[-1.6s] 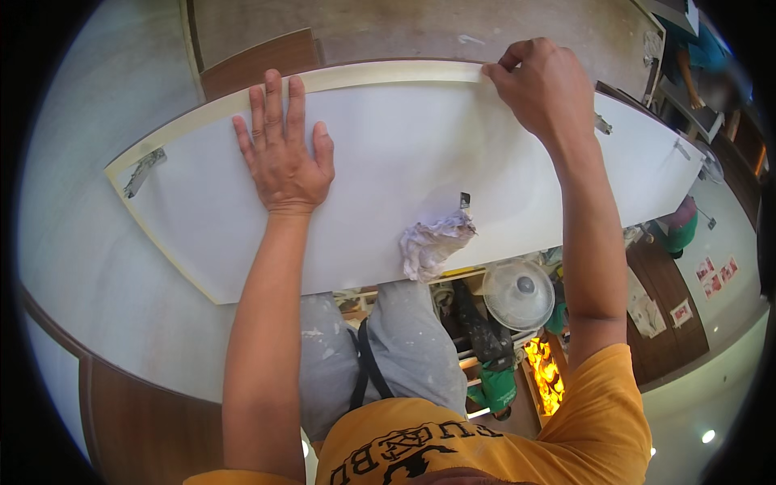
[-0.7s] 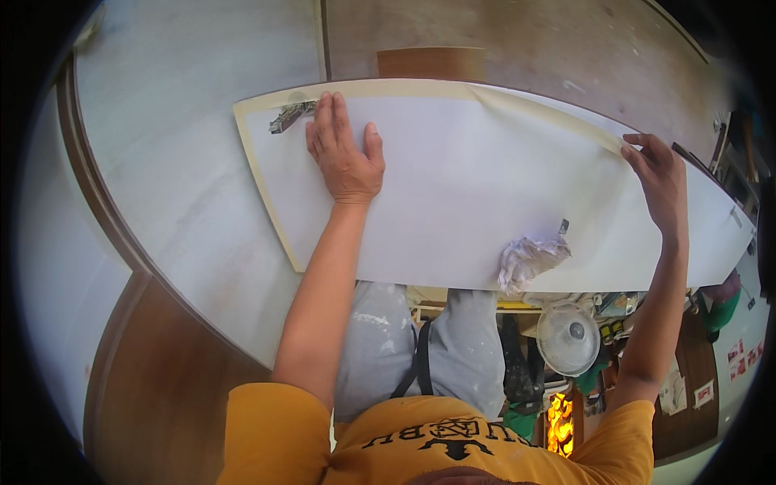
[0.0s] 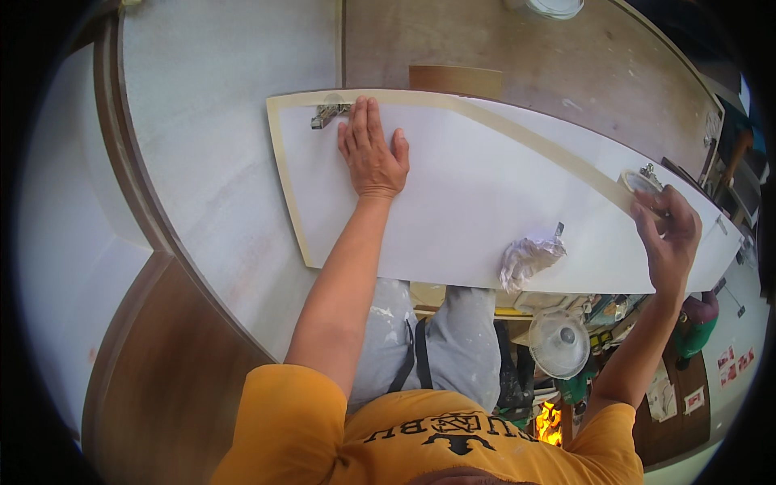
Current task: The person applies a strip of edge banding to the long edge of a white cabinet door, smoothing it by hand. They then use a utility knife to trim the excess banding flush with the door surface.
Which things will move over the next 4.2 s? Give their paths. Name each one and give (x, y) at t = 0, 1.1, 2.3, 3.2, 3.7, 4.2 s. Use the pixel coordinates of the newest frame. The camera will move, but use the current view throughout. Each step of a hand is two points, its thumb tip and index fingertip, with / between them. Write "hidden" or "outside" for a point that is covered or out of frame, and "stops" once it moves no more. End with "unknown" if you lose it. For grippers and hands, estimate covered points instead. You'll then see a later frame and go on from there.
roll of beige masking tape: (641, 186) (673, 216) (624, 164) (621, 162) (620, 155) (619, 153)
left hand: (400, 132)/(371, 98) (398, 129)/(363, 96) (394, 130)/(368, 96) (392, 130)/(393, 88) (407, 135)/(405, 88) (406, 139)/(405, 91)
right hand: (637, 208)/(651, 199) (671, 245)/(683, 233) (622, 152)/(624, 156) (616, 155)/(621, 159) (613, 153)/(622, 156) (616, 148)/(624, 151)

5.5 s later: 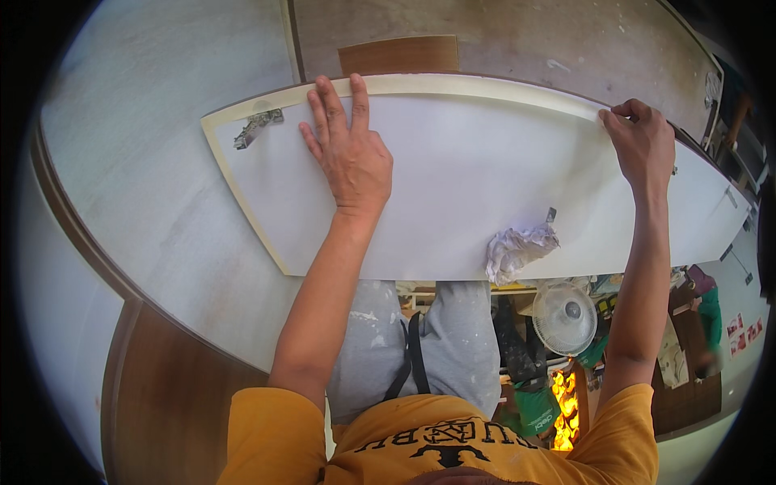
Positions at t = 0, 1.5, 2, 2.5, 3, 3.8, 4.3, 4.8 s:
roll of beige masking tape: (612, 119) (609, 114) (605, 113) (604, 112) (600, 111) (598, 108) hidden hidden
left hand: (358, 131)/(359, 73) (413, 133)/(435, 73) (409, 135)/(432, 74) unknown
right hand: (609, 114)/(619, 117) (608, 112)/(615, 112) (605, 111)/(613, 113) (605, 110)/(610, 112) (600, 108)/(610, 111) (599, 108)/(608, 111) (597, 109)/(606, 111) (604, 107)/(608, 101)

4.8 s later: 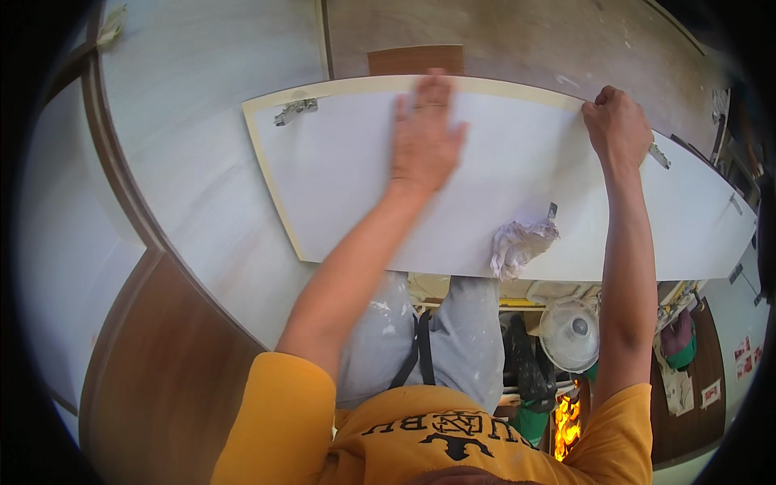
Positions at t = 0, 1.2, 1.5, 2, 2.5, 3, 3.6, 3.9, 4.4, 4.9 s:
left hand: (465, 126)/(444, 77) (290, 194)/(286, 163) (312, 289)/(311, 288) (345, 322)/(345, 326) (384, 385)/(387, 373) (377, 384)/(378, 368) (362, 390)/(370, 382) (374, 392)/(383, 386) (453, 396)/(454, 385) (476, 401)/(475, 397)
right hand: (597, 108)/(601, 104) (492, 353)/(501, 338) (489, 364)/(498, 348) (539, 366)/(547, 353) (499, 394)/(501, 383) (515, 383)/(519, 370) (511, 393)/(515, 379) (522, 394)/(525, 381) (574, 383)/(573, 371) (630, 360)/(626, 346)

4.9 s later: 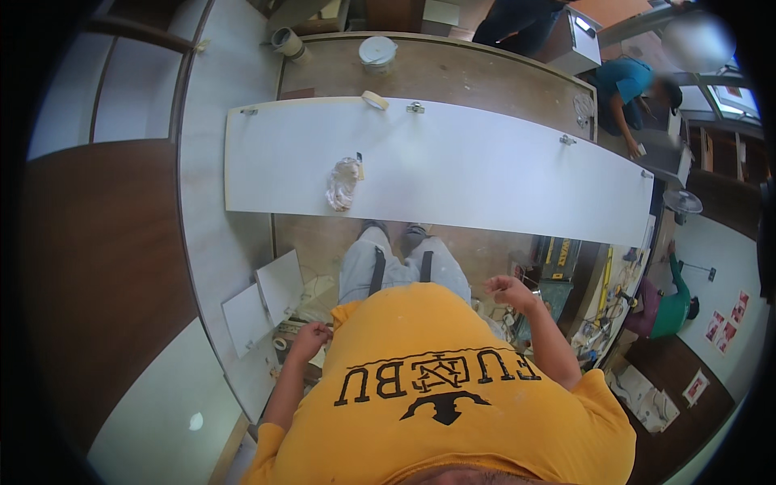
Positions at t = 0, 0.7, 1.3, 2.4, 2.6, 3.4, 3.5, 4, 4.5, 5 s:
roll of beige masking tape: (375, 101) (375, 101) (375, 101) (440, 86) (478, 104) hidden hidden hidden hidden (477, 112)
left hand: (328, 335)/(329, 335) (320, 249)/(321, 251) (347, 140)/(340, 129) (357, 122)/(352, 104) (356, 121)/(352, 102) unknown
right hand: (496, 299)/(486, 285) (498, 317)/(490, 301) (466, 191)/(460, 186) (435, 89)/(433, 87) (473, 108)/(474, 107) (478, 117)/(478, 116) stops

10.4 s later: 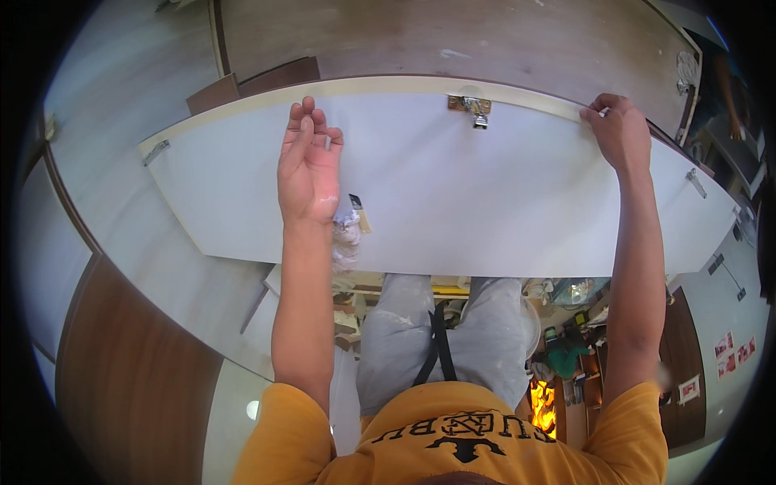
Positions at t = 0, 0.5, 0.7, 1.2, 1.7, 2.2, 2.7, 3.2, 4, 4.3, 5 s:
left hand: (304, 121)/(301, 109) (265, 126)/(290, 124) (265, 128)/(288, 127) (283, 128)/(288, 129) (288, 126)/(286, 115) (266, 64)/(258, 53) (444, 125)/(417, 83) (463, 121)/(427, 77) unknown

